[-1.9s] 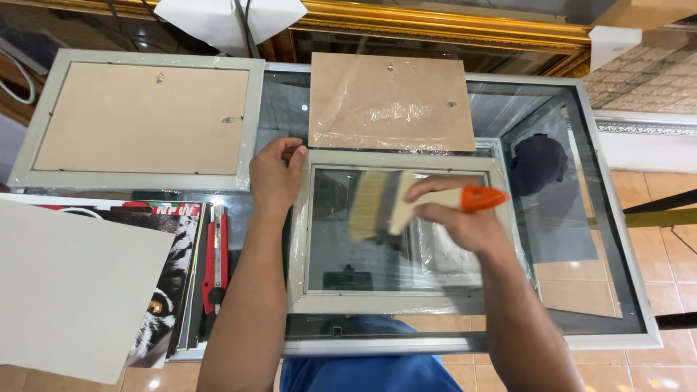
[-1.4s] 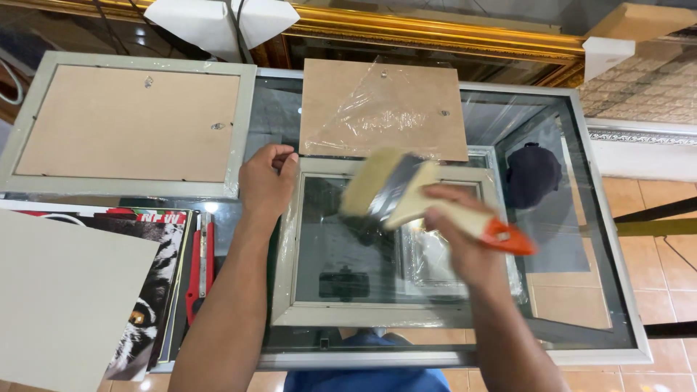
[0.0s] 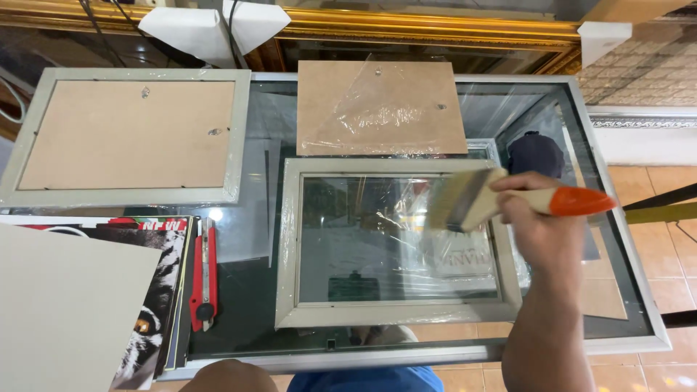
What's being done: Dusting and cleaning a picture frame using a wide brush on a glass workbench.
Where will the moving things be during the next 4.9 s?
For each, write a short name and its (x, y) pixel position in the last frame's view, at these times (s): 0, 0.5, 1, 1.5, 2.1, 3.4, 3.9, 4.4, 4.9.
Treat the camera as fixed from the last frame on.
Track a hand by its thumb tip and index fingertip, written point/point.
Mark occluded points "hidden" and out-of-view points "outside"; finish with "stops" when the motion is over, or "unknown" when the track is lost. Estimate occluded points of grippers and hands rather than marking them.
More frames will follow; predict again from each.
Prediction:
wide brush with orange-tipped handle: (503, 200) (480, 221) (386, 254) (580, 215) (398, 249) (370, 198) (532, 207) (453, 188) (384, 207)
right hand: (497, 203)/(485, 189) (488, 224)/(471, 211) (396, 265)/(381, 240) (590, 207)/(575, 197) (406, 238)/(396, 231) (401, 212)/(392, 190) (575, 197)/(567, 189) (495, 187)/(483, 181) (415, 207)/(409, 196)

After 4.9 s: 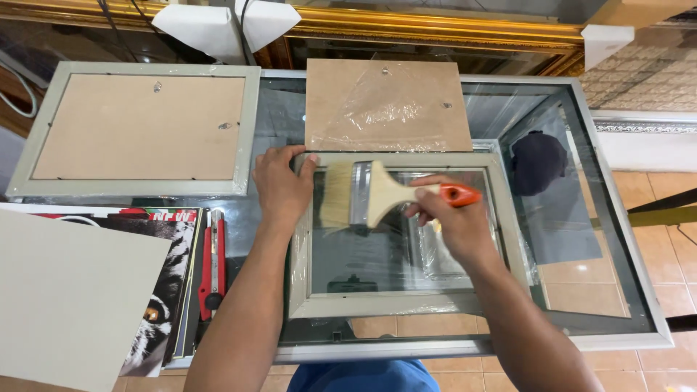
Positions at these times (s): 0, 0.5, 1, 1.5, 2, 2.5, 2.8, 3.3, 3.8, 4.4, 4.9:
wide brush with orange-tipped handle: (389, 195) (524, 195) (434, 195) (387, 207) (487, 182) (482, 181) (479, 182) (375, 206) (524, 195) (538, 213) (434, 240)
right hand: (420, 195)/(413, 185) (559, 180)/(549, 176) (474, 188)/(466, 181) (424, 200)/(414, 192) (534, 173)/(519, 168) (527, 171)/(517, 165) (525, 172)/(516, 168) (410, 201)/(401, 188) (565, 183)/(557, 175) (604, 197)/(588, 194) (503, 224)/(484, 216)

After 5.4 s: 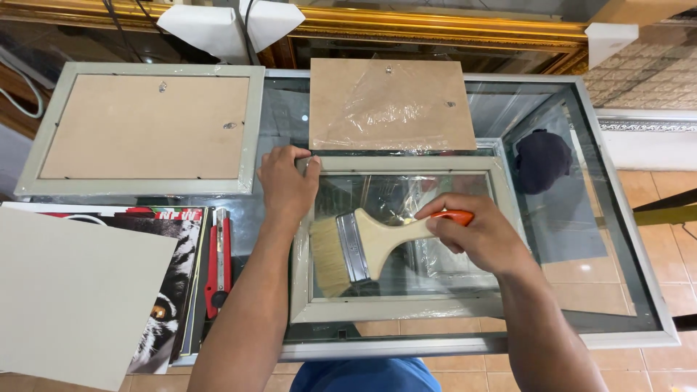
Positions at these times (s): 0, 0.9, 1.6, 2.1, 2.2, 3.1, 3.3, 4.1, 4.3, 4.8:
wide brush with orange-tipped handle: (379, 240) (539, 182) (380, 249) (398, 247) (395, 192) (455, 197) (504, 110) (582, 240) (566, 246) (506, 250)
left hand: (316, 161)/(309, 158) (316, 161)/(310, 159) (292, 152)/(300, 147) (314, 162)/(309, 150) stops
right hand: (443, 223)/(429, 215) (610, 176)/(601, 165) (388, 243)/(372, 235) (405, 233)/(386, 229) (407, 186)/(394, 178) (473, 191)/(457, 190) (503, 143)/(495, 128) (613, 239)/(594, 216) (629, 241)/(611, 227) (569, 241)/(562, 236)

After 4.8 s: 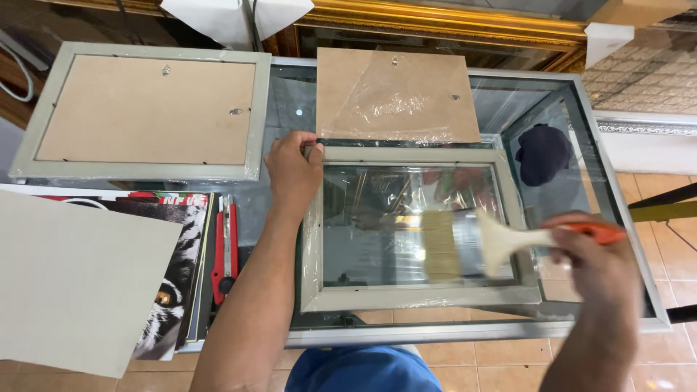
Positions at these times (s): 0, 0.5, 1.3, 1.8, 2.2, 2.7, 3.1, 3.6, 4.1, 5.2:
wide brush with orange-tipped handle: (506, 241) (389, 218) (375, 162) (517, 168) (522, 163) (341, 204) (369, 190) (416, 136) (447, 256) (492, 166)
left hand: (317, 150)/(314, 142) (316, 149)/(314, 141) (306, 141)/(311, 137) (318, 147)/(310, 139) (314, 152)/(309, 139) (306, 153)/(311, 145) (315, 153)/(309, 143) (318, 153)/(309, 142) (371, 170)/(370, 140) (500, 168)/(494, 151)
right hand: (569, 232)/(561, 228) (442, 208)/(431, 201) (378, 160)/(380, 145) (517, 170)/(515, 151) (506, 175)/(502, 142) (348, 215)/(347, 209) (370, 203)/(353, 184) (415, 164)/(408, 146) (451, 277)/(458, 265) (552, 140)/(500, 133)

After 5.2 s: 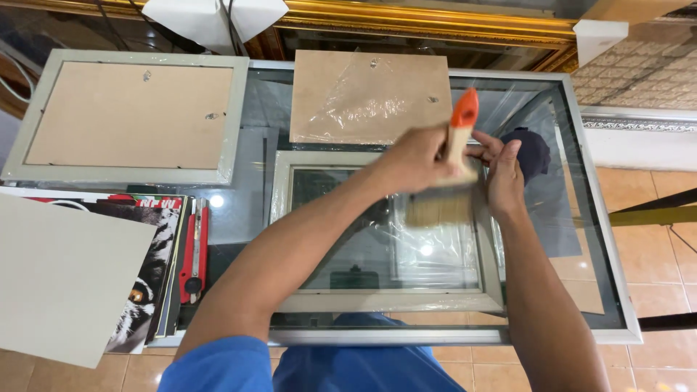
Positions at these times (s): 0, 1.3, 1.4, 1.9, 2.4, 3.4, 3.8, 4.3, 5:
wide brush with orange-tipped handle: (451, 169) (443, 178) (450, 178) (210, 199) (411, 229) (333, 146) (384, 267) (415, 289) (464, 285)
left hand: (457, 170)/(454, 153) (447, 179)/(450, 167) (457, 178)/(459, 167) (234, 198)/(237, 188) (417, 232)/(417, 221) (339, 157)/(334, 154) (391, 277)/(382, 271) (418, 286)/(419, 279) (465, 290)/(464, 288)
right hand: (517, 141)/(470, 133) (505, 141)/(463, 133) (488, 142)/(459, 135) (473, 144)/(458, 140) (482, 142)/(458, 141) (463, 149)/(452, 143) (461, 149)/(449, 144) (462, 151)/(452, 146) (493, 145)/(460, 139)

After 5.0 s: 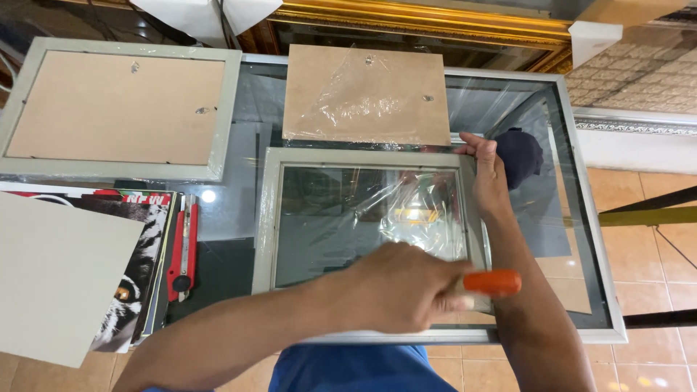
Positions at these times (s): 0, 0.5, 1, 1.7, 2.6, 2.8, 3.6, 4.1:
wide brush with orange-tipped handle: (463, 283) (481, 297) (327, 250) (315, 252) (355, 176) (334, 168) (415, 212) (326, 260)
left hand: (463, 287)/(462, 286) (473, 295)/(491, 297) (332, 249)/(326, 241) (254, 129)/(270, 129) (277, 142)/(278, 136) (285, 145)/(279, 136) (288, 149)/(280, 139) (294, 151)/(283, 137)
right hand: (493, 144)/(461, 138) (520, 141)/(470, 128) (505, 141)/(470, 133) (321, 271)/(326, 258) (324, 181)/(323, 144) (322, 164)/(322, 138) (394, 210)/(392, 182) (313, 258)/(313, 226)

